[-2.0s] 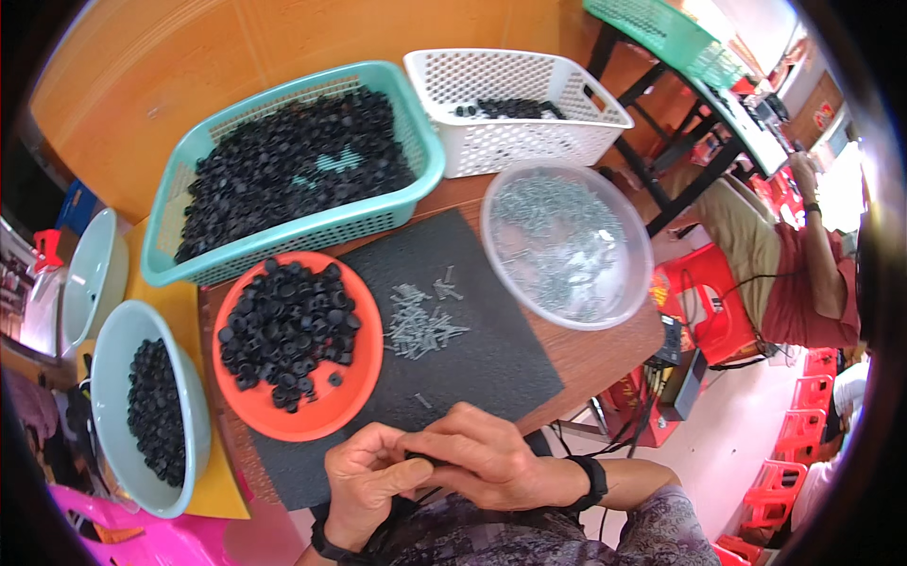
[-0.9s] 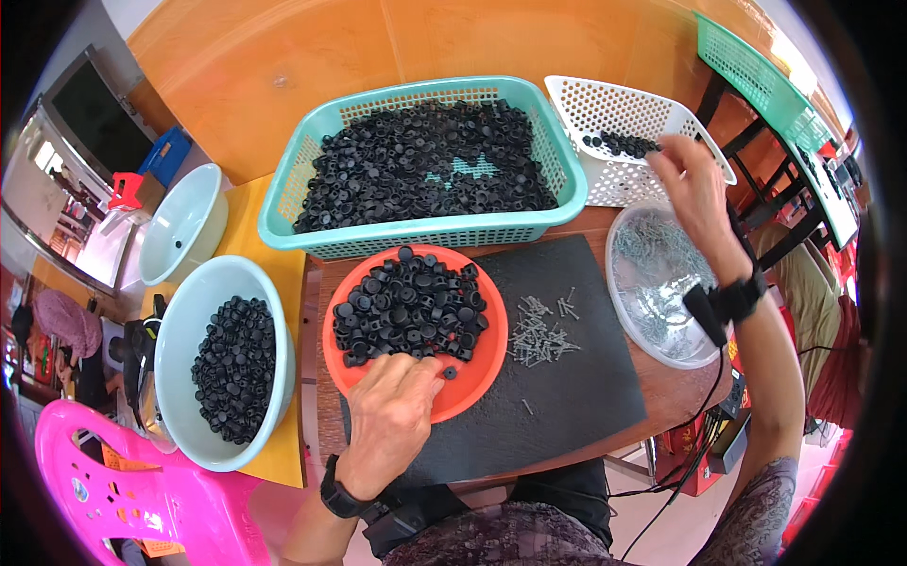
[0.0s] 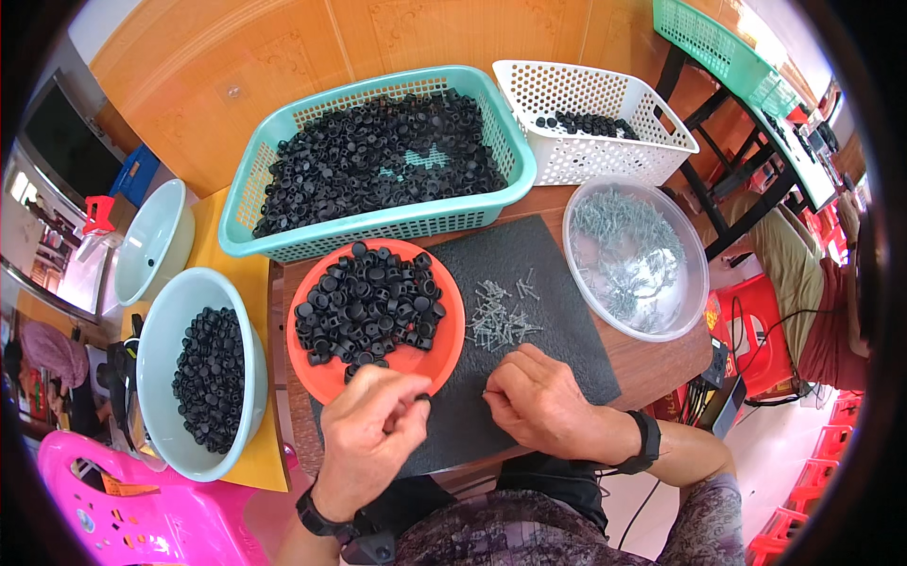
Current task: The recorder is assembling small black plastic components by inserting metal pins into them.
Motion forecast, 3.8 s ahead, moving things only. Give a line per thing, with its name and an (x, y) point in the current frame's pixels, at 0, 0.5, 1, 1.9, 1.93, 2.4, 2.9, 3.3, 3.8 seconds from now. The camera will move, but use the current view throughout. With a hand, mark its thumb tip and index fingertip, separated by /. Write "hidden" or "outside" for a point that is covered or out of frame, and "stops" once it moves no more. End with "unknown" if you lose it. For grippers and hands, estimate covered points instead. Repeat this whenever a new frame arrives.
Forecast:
small black plastic insert: (422, 399) (445, 413) (464, 424) (472, 447) (472, 447) (476, 447) (476, 442) (482, 450) (468, 448)
metal pin: hidden hidden (500, 418) (486, 445) (486, 445) hidden hidden hidden hidden
left hand: (416, 407)/(420, 384) (451, 434)/(463, 412) (470, 439)/(461, 414) (474, 460)/(465, 431) (475, 459)/(464, 432) (479, 457)/(465, 436) (467, 448)/(462, 431) (469, 450)/(466, 424) (462, 451)/(474, 438)
right hand: (495, 399)/(503, 392) (517, 398)/(516, 385) (508, 422)/(507, 406) (493, 450)/(500, 435) (492, 450)/(500, 435) (487, 455)/(493, 436) (485, 455)/(490, 428) (487, 459)/(487, 437) (478, 460)/(468, 434)

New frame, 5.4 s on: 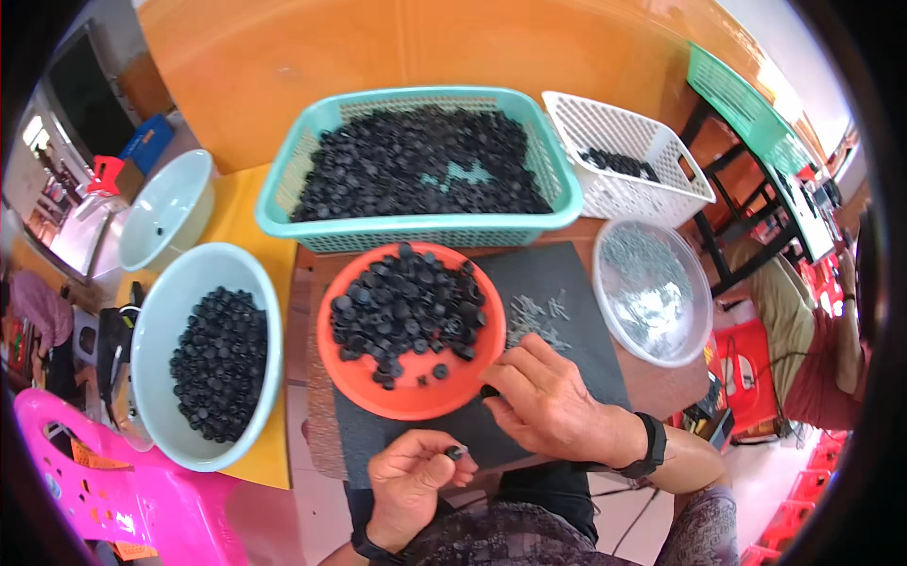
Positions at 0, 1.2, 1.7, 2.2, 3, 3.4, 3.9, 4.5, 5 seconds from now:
small black plastic insert: (453, 453) (489, 430) (495, 440) (514, 447) (518, 447) (517, 446) hidden hidden hidden
metal pin: (462, 450) (496, 427) (501, 438) (522, 441) hidden hidden hidden hidden hidden
round black plastic cap: (489, 392) (524, 431) (528, 439) (538, 435) (527, 441) (526, 440) (524, 445) stops
left hand: (450, 458)/(456, 444) (490, 436)/(487, 425) (491, 444)/(495, 432) (519, 457)/(501, 441) (534, 452)/(510, 445) (532, 453)/(507, 442) (523, 457)/(507, 441) (526, 456)/(503, 438) (527, 462)/(504, 426)
right hand: (498, 396)/(494, 380) (521, 448)/(530, 419) (527, 452)/(536, 423) (547, 445)/(534, 419) (539, 446)/(524, 426) (533, 448)/(524, 422) (529, 456)/(527, 428) (525, 460)/(523, 432) (527, 462)/(528, 437)

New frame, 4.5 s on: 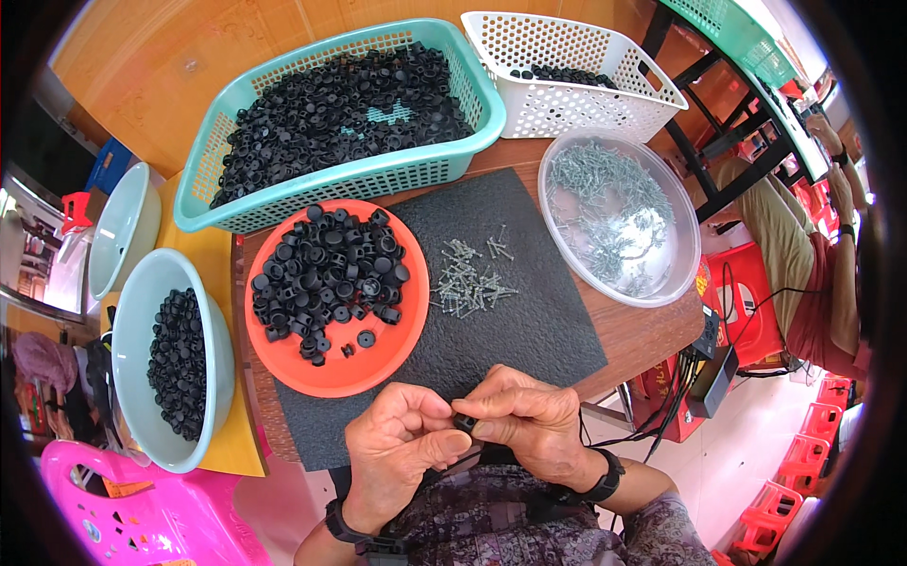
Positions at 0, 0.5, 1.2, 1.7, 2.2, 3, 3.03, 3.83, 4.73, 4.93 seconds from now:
left hand: (466, 431)/(441, 411) (464, 441)/(435, 398) (469, 437)/(450, 395) (471, 447)/(448, 409) (474, 448)/(449, 416) (458, 427)/(469, 402) (460, 429)/(472, 405) (378, 459)/(386, 439) (352, 354)/(349, 334) (352, 352)/(356, 342)
right hand: (471, 434)/(460, 405) (469, 439)/(461, 412) (467, 431)/(466, 412) (465, 439)/(464, 420) (467, 440)/(467, 420) (466, 451)/(477, 417) (465, 450)/(479, 419) (609, 194)/(611, 198) (555, 292)/(548, 279) (526, 328)/(524, 317)

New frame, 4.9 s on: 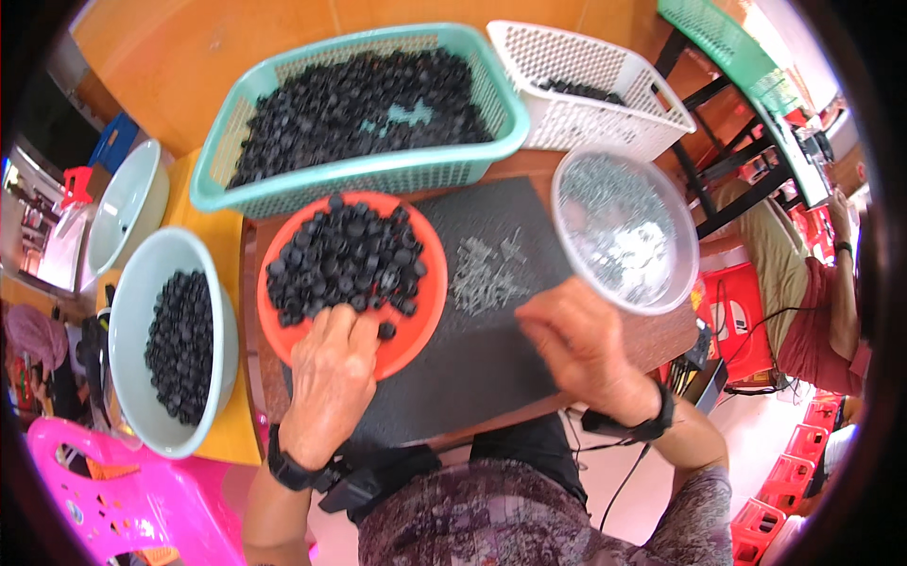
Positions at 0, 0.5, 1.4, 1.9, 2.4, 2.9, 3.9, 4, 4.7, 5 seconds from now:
small black plastic insert: hidden hidden (431, 408) (443, 401) (460, 414) (458, 410) (383, 421) (379, 421) (374, 421) (379, 408)
metal pin: hidden hidden hidden (473, 402) (474, 408) (467, 411) (399, 418) (395, 419) (390, 418) (393, 406)
round black plastic cap: hidden hidden hidden hidden hidden hidden hidden hidden (375, 342) (418, 356)
left hand: (363, 342)/(368, 333) (373, 363)/(372, 349) (440, 420)/(433, 389) (434, 405)/(442, 385) (448, 418)/(454, 398) (451, 417)/(444, 395) (379, 425)/(382, 407) (377, 428)/(382, 406) (376, 424)/(378, 409) (374, 414)/(373, 397)
right hand: (534, 327)/(533, 316) (499, 328)/(479, 308) (483, 364)/(492, 363) (490, 411)/(493, 396) (483, 420)/(487, 387) (478, 419)/(476, 396) (363, 343)/(326, 331) (359, 340)/(331, 329) (399, 352)/(392, 336) (439, 367)/(427, 345)

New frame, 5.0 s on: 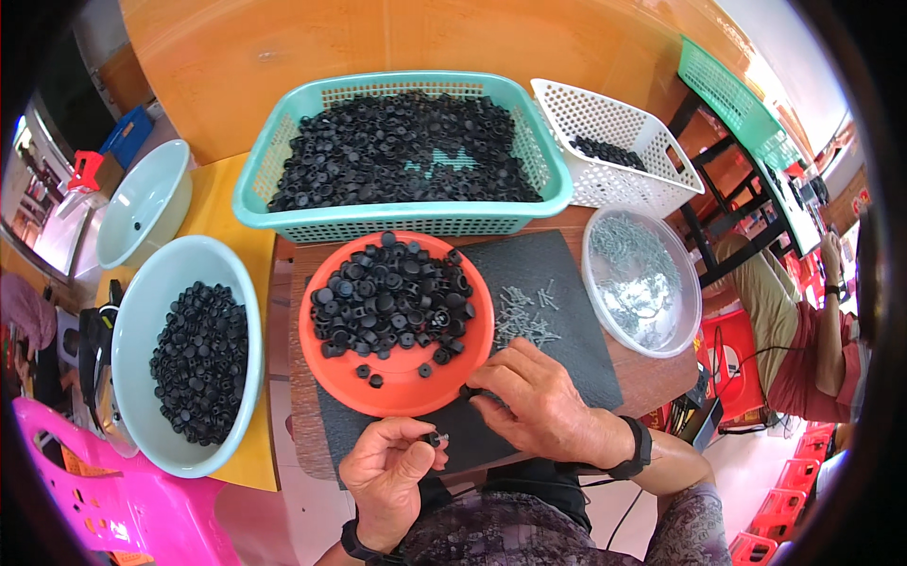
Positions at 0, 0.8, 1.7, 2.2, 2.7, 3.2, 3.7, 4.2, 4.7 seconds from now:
small black plastic insert: (432, 440) (452, 440) (455, 441) (454, 442) (456, 430) (482, 435) (485, 438) (492, 438) (494, 438)
metal pin: (442, 439) (461, 440) (465, 441) (464, 441) (466, 430) (490, 433) hidden hidden hidden
round black plastic cap: (468, 392) hidden hidden hidden hidden (498, 390) stops
round black plastic cap: hidden hidden hidden (426, 355) (487, 419) (496, 427) (497, 429) stops
left hand: (427, 446)/(418, 430) (448, 443)/(439, 430) (451, 445)/(444, 428) (453, 447)/(445, 430) (454, 439)/(442, 423) (476, 443)/(460, 427) (482, 443)/(464, 427) (491, 447)/(472, 429) (496, 444)/(479, 430)
right hand: (482, 403)/(478, 382) (473, 355)/(462, 337) (445, 357)/(437, 350) (440, 360)/(434, 347) (496, 434)/(489, 405) (503, 443)/(494, 413) (506, 435)/(494, 410) (510, 437)/(501, 411) (510, 439)/(502, 414)

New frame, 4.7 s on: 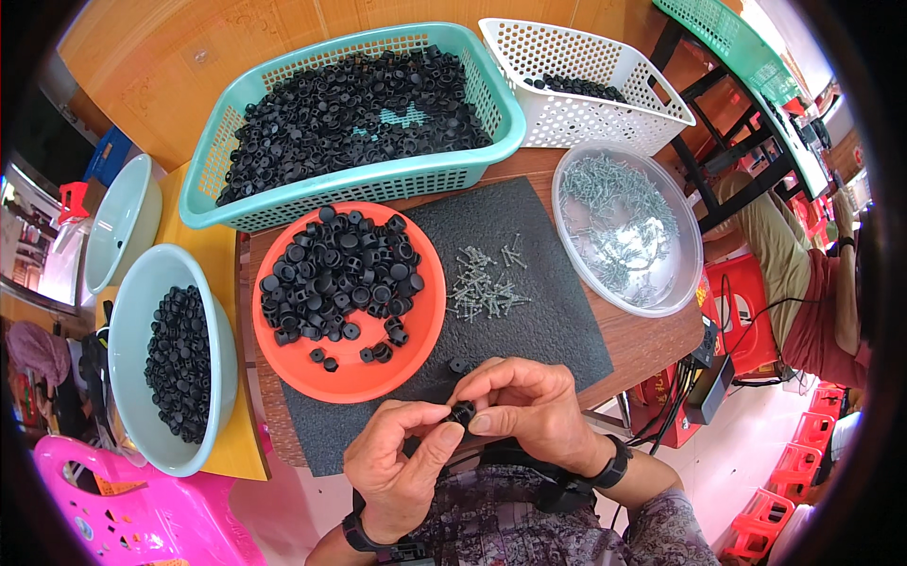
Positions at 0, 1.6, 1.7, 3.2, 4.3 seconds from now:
left hand: (456, 427)/(438, 411) (471, 439)/(445, 419) (469, 439)/(445, 419) (465, 426)/(445, 413) (467, 432)/(459, 400)
right hand: (472, 421)/(461, 393) (478, 440)/(484, 418) (477, 440)/(483, 417) (475, 431)/(483, 416) (474, 427)/(478, 412)

